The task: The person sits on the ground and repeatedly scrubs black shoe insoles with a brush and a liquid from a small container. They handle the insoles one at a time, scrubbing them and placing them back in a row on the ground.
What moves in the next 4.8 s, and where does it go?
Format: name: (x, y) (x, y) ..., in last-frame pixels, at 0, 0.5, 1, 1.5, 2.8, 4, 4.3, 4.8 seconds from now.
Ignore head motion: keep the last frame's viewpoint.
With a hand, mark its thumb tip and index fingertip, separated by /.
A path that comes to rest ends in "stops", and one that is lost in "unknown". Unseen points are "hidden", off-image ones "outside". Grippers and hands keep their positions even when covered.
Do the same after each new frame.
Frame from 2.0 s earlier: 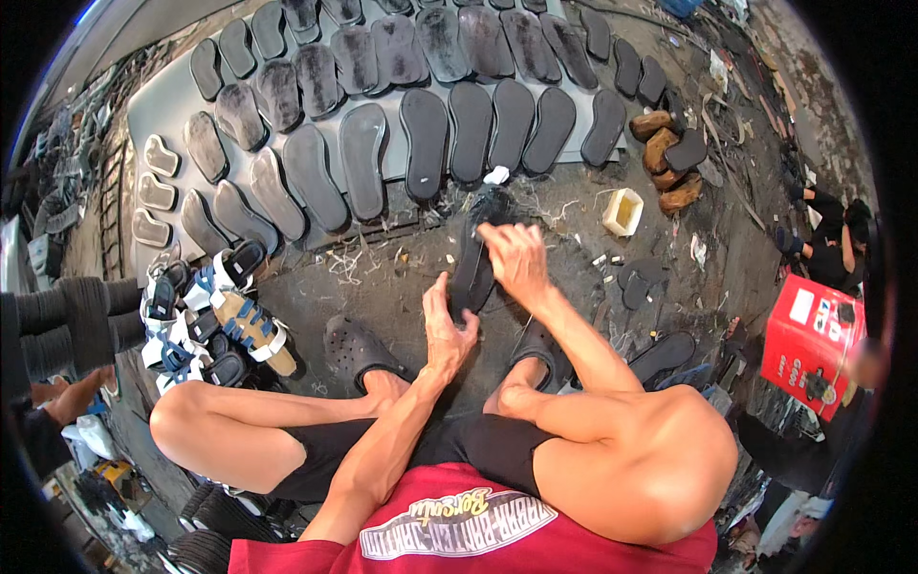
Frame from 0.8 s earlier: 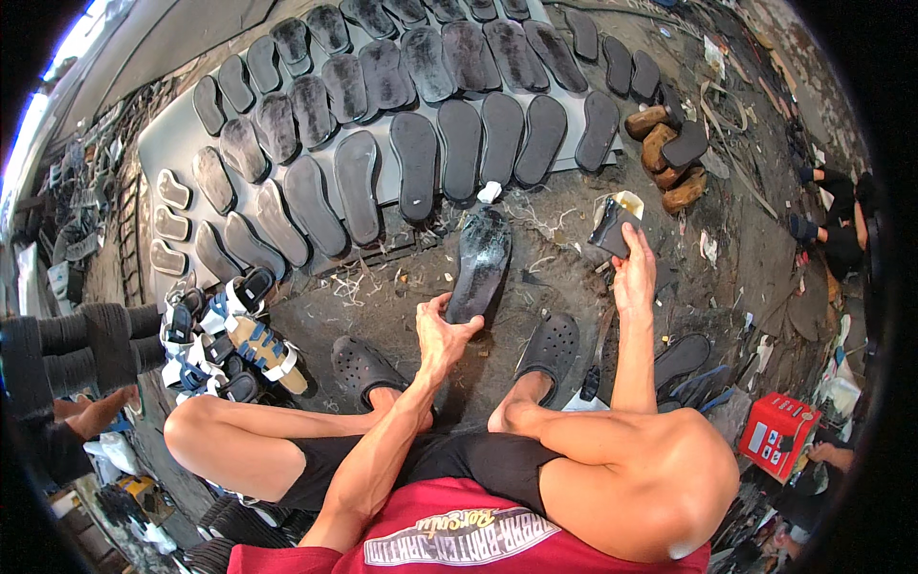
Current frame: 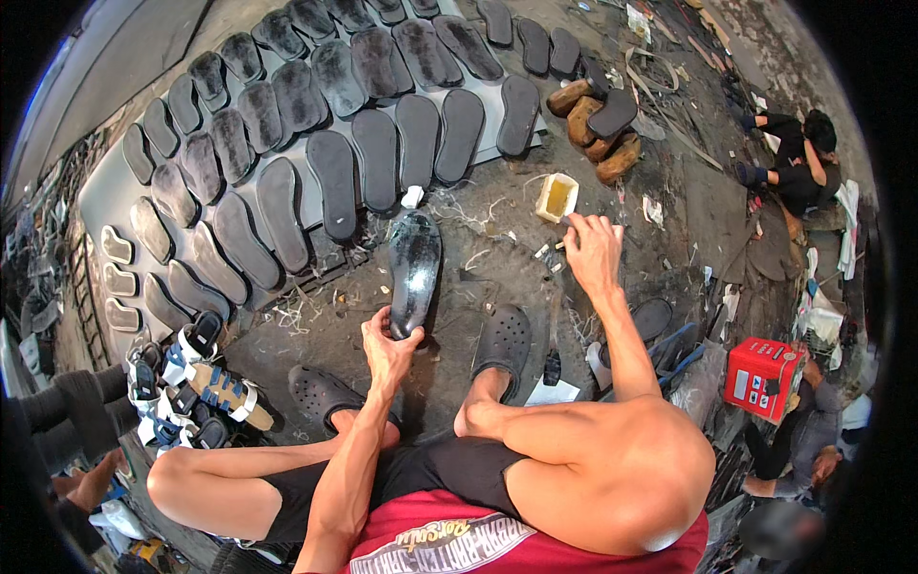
black insole: (413, 274) (406, 277) (411, 276) (401, 253) (184, 106) stops
flat dark square brush: (571, 230) (486, 228) (428, 286) (514, 228) (562, 229) (579, 197) (568, 228) (463, 238)
left hand: (419, 330)/(389, 310) (407, 330)/(377, 309) (413, 328)/(383, 308) (386, 306)/(383, 302) (286, 127)/(264, 124) (529, 229)/(537, 173) (511, 239)/(501, 183) (429, 336)/(391, 312)
right hand: (572, 230)/(572, 216) (491, 228)/(492, 212) (441, 296)/(433, 279) (517, 224)/(531, 212) (560, 226)/(570, 222) (588, 191)/(584, 202) (581, 219)/(575, 221) (474, 222)/(466, 218)

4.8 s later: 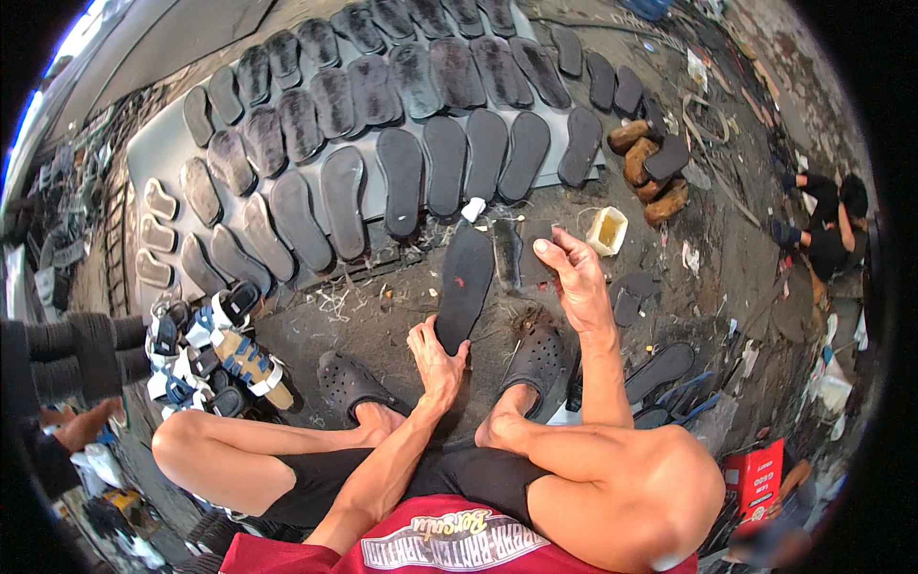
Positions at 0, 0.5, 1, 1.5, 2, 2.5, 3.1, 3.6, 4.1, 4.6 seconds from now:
black insole with red mark: (463, 287) (459, 303) (463, 301) (464, 305) (461, 305) (464, 298) (458, 299) (465, 288) (466, 289) (443, 303)
flat dark square brush: (525, 255) (488, 265) (473, 242) (475, 261) (473, 268) (474, 261) (455, 273) (448, 314) (543, 258) (537, 285)
left hand: (465, 345)/(434, 316) (463, 356)/(435, 328) (464, 358)/(437, 329) (464, 356)/(437, 328) (465, 356)/(435, 327) (456, 342)/(436, 314) (455, 356)/(426, 322) (425, 352)/(400, 324) (468, 345)/(433, 310) (426, 340)/(416, 334)
right hand: (540, 242)/(529, 237) (495, 263)/(495, 253) (479, 251)/(475, 235) (491, 271)/(474, 259) (488, 277)/(478, 260) (486, 273)/(478, 255) (466, 283)/(456, 268) (460, 323)/(450, 308) (554, 253)/(554, 238) (552, 276)/(548, 263)

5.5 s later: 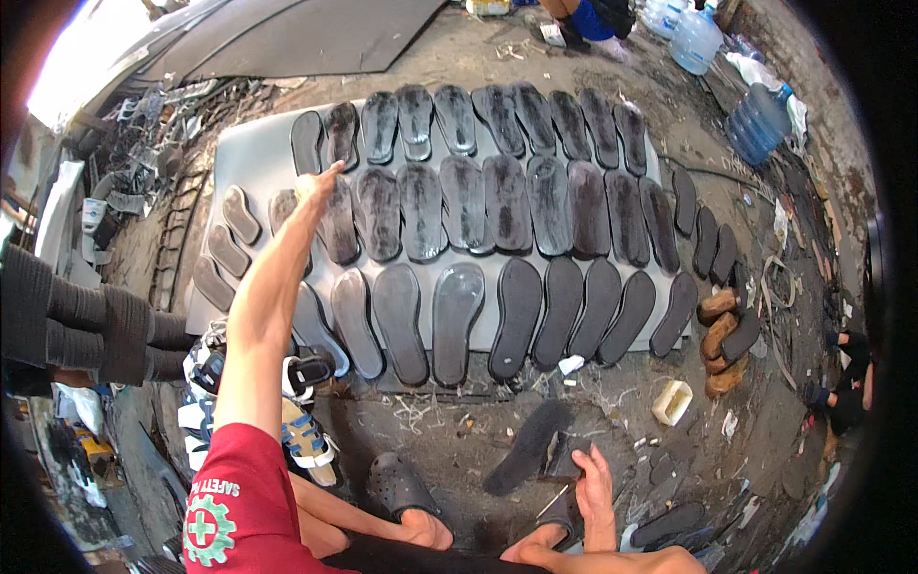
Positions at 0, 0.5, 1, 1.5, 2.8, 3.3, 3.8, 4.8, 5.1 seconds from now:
black insole: (526, 446) (528, 428) (528, 426) (530, 432) (531, 436) (535, 435) stops
flat dark square brush: (565, 456) (565, 430) (566, 401) (547, 432) (546, 427) (524, 454) (544, 402) (560, 449) (692, 413)
left hand: (343, 164)/(317, 181) (528, 461)/(513, 438) (516, 483)/(521, 450) (513, 487)/(521, 451) (517, 481)/(515, 450) (480, 456)/(487, 439) (492, 478)/(484, 463) (454, 441)/(439, 427) (519, 481)/(501, 442)
right hand: (577, 454)/(579, 439) (570, 431)/(575, 417) (566, 405)/(574, 389) (555, 445)/(552, 430) (552, 446)/(556, 429) (534, 471)/(527, 456) (548, 413)/(547, 397) (570, 455)/(569, 440) (694, 411)/(701, 400)

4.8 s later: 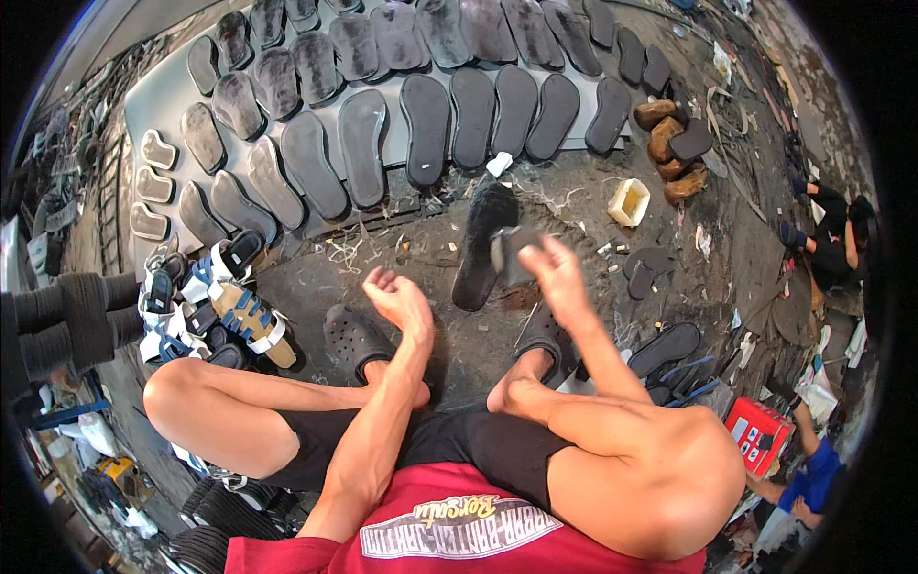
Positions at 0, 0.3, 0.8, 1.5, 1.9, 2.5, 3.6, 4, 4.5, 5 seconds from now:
black insole: (483, 245) (488, 242) (495, 240) (226, 106) (178, 71) (205, 62) stops
stack of black insoles: hidden hidden hidden hidden hidden hidden hidden (169, 365) (192, 339) (160, 324)
flat dark square brush: (514, 254) (659, 212) (663, 226) (621, 233) (608, 222) (682, 220) hidden hidden hidden hidden
left hand: (403, 277)/(385, 267) (486, 309)/(451, 265) (493, 292)/(461, 277) (187, 88)/(185, 106) (193, 86)/(185, 100) (226, 90)/(223, 102) (65, 343)/(76, 341) (102, 351)/(117, 356) (177, 373)/(188, 392) (136, 327)/(137, 330)
right hand: (526, 257)/(523, 245) (656, 207)/(663, 199) (665, 225)/(669, 216) (629, 229)/(636, 220) (619, 223)/(625, 216) (686, 228)/(685, 226) (691, 159)/(689, 154) (636, 128)/(653, 135) (573, 217)/(556, 201) (571, 222)/(559, 204)

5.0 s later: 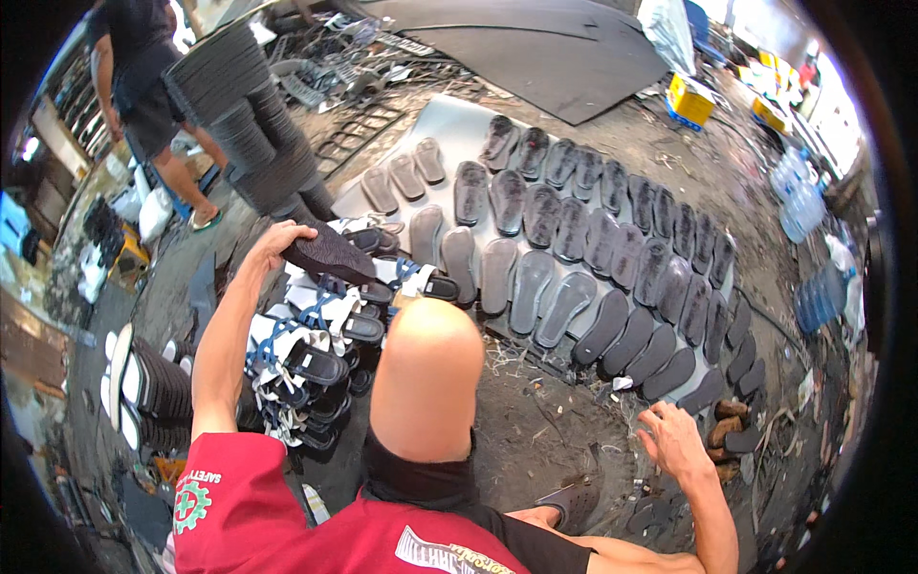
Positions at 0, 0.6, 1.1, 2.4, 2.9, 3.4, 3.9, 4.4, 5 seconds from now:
stack of black insoles: (328, 254) (633, 316) (570, 433) (562, 448) (553, 432) (574, 449) (572, 462) (581, 451) (561, 435)
left hand: (314, 232)/(309, 234) (659, 302)/(639, 274) (579, 412)/(574, 398) (555, 415)/(558, 422) (561, 408)/(568, 420) (557, 456)/(585, 436) (565, 471)/(583, 444) (549, 452)/(574, 429) (566, 439)/(554, 427)
right hand: (642, 437)/(644, 422) (638, 442)/(715, 370) (562, 449)/(597, 417) (604, 462)/(617, 445) (566, 447)/(593, 435) (588, 479)/(628, 456) (594, 479)/(617, 446) (603, 468)/(622, 449) (667, 482)/(658, 486)

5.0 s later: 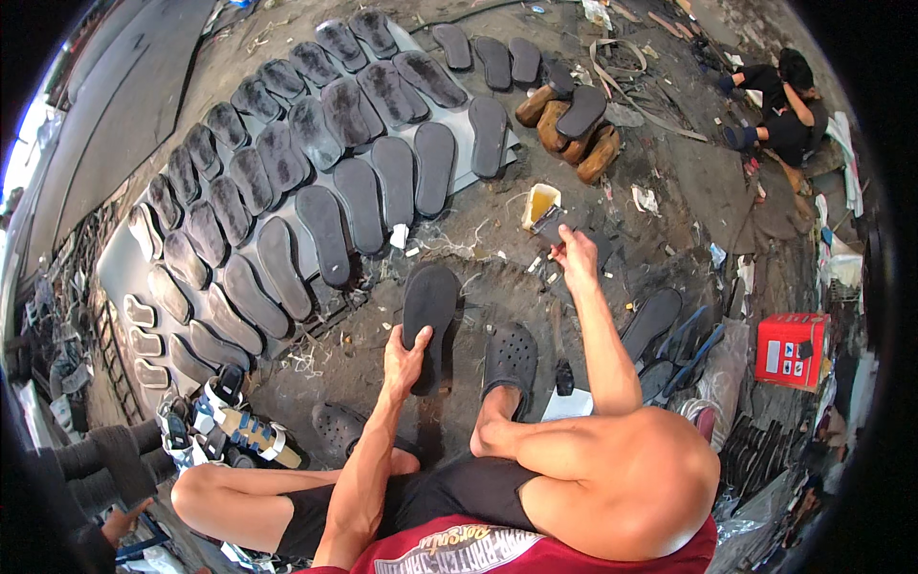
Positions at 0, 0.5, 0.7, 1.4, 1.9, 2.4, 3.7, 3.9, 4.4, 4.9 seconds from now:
flat dark square brush: (551, 225) (542, 195) (541, 198) (532, 246) (432, 289) (405, 276) (412, 287) (413, 384) (380, 339) (391, 380)
left hand: (428, 328)/(414, 326) (432, 337)/(392, 322) (449, 361)/(386, 330) (435, 380)/(395, 352) (443, 376)/(395, 353) (441, 374)/(402, 355) (429, 359)/(394, 338) (363, 364)/(348, 348) (442, 368)/(401, 353) (340, 373)/(325, 361)
right hand: (561, 224)/(560, 234) (539, 199)/(546, 186) (542, 198)/(550, 195) (532, 240)/(530, 245) (441, 286)/(441, 271) (422, 280)/(409, 273) (433, 285)/(425, 269) (446, 379)/(425, 367) (409, 326)/(388, 325) (420, 372)/(407, 361)

